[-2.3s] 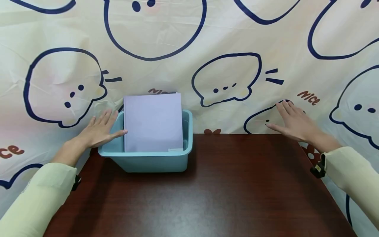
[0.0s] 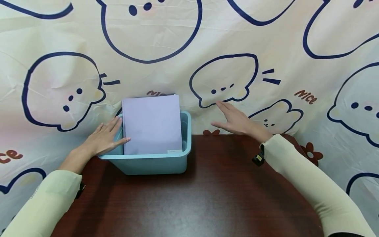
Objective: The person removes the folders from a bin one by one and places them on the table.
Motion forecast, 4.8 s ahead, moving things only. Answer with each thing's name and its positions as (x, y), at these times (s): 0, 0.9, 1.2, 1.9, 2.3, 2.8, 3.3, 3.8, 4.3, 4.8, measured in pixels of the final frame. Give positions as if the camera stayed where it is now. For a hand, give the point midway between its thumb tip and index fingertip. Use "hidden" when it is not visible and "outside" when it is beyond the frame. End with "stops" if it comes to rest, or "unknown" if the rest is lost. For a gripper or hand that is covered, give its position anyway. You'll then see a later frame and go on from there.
right hand: (210, 113) (192, 111) (189, 111) (179, 112) (174, 112) (172, 110) (169, 110) (166, 110) (163, 113) (163, 114)

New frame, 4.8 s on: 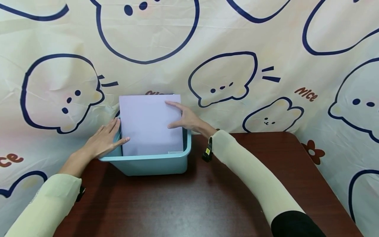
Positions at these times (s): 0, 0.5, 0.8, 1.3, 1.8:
lavender folder: (152, 130) (154, 127) (156, 125) (157, 118) (164, 107)
right hand: (162, 114) (167, 111) (169, 109) (174, 102) (181, 92)

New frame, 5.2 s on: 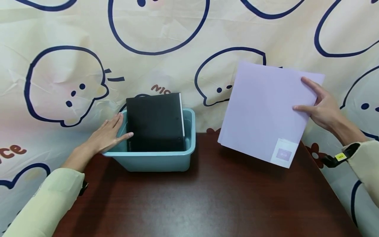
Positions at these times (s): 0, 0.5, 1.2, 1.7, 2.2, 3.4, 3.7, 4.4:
lavender folder: (270, 114) (279, 126) (288, 138) (296, 148) (298, 154) (298, 160) (297, 163) (294, 165)
right hand: (295, 93) (301, 101) (303, 112) (306, 120) (306, 128) (300, 139) (298, 142) (296, 145)

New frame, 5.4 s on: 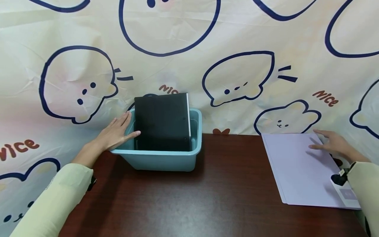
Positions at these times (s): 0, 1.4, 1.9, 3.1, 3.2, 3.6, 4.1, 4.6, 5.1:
right hand: (308, 138) (283, 116) (273, 113) (246, 108) (243, 108) (234, 107) (223, 105) (215, 103) (207, 102)

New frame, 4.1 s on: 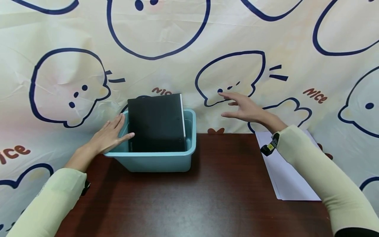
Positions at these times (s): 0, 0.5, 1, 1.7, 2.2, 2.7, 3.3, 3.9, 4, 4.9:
right hand: (216, 104) (208, 103) (200, 102) (189, 102) (184, 102) (177, 103) (172, 104) (170, 108) stops

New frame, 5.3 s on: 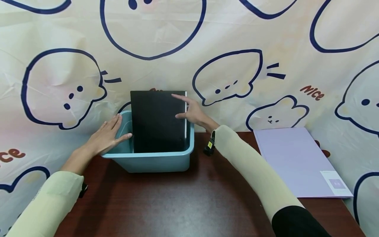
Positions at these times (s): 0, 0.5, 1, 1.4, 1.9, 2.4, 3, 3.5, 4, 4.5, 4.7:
black folder: (159, 124) (163, 118) (165, 111) (168, 103) (174, 92) (183, 84) (200, 84) (216, 88) (228, 93) (240, 100) (244, 103)
right hand: (170, 105) (176, 99) (180, 92) (187, 84) (198, 76) (212, 70) (230, 68) (246, 70) (258, 74) (269, 79) (273, 81)

